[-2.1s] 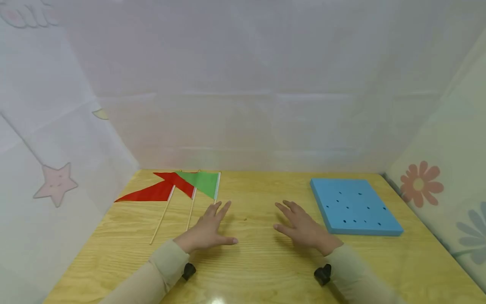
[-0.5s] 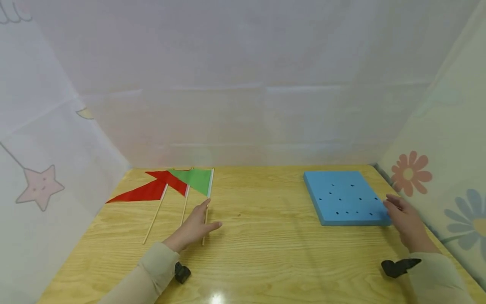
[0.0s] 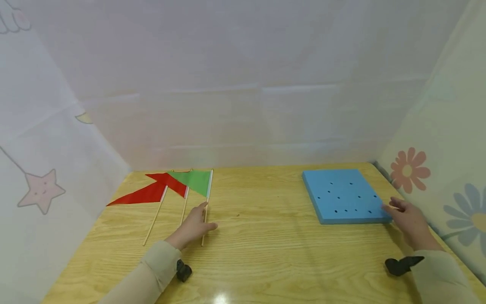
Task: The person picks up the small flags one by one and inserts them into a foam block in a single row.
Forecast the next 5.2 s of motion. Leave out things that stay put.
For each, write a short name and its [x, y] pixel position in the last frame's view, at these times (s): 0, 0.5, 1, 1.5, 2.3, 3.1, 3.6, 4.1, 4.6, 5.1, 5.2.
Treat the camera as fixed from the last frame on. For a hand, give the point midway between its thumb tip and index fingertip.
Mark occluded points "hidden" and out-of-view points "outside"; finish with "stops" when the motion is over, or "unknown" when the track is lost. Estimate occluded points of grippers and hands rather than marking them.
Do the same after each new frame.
blue foam block with holes: [345, 196] [346, 195] [346, 195] [346, 195] [340, 196] [304, 195] [286, 194] [266, 193] [256, 193] stops
green flag on a stick: [204, 184] [204, 184] [204, 185] [203, 183] [210, 178] [207, 167] [201, 158] [200, 152] [200, 145] [214, 135] [216, 134]
left hand: [215, 215] [211, 215] [206, 210] [206, 208] [209, 208] [209, 204] [207, 199] [208, 194] [211, 184] [223, 175] [225, 175]
right hand: [396, 200] [388, 209] [388, 210] [388, 210] [380, 212] [338, 208] [317, 207] [296, 206] [285, 206] stops

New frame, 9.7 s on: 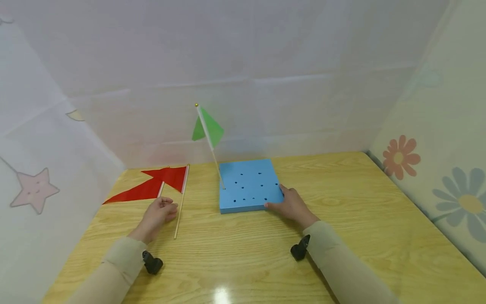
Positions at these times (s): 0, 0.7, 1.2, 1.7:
left hand: [178, 204] [182, 211] [183, 215] [177, 213]

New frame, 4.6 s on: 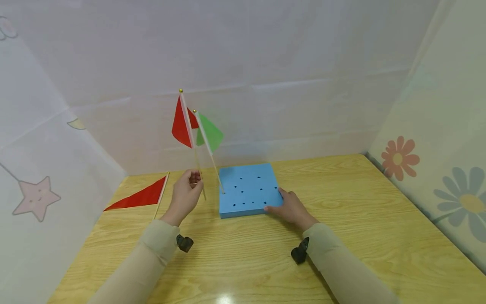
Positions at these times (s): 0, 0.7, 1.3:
red flag on a stick: [184, 129] [207, 119] [227, 123]
left hand: [207, 178] [231, 171] [245, 173]

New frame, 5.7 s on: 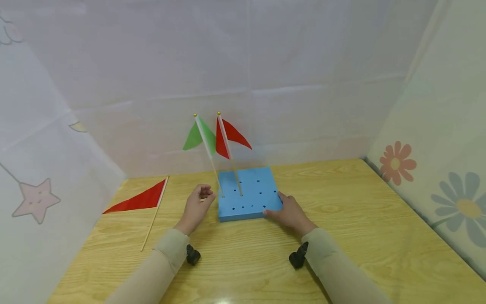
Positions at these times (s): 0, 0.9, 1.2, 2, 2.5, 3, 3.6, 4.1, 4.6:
left hand: [218, 192] [183, 200] [171, 201] [150, 214] [148, 220] [153, 228] stops

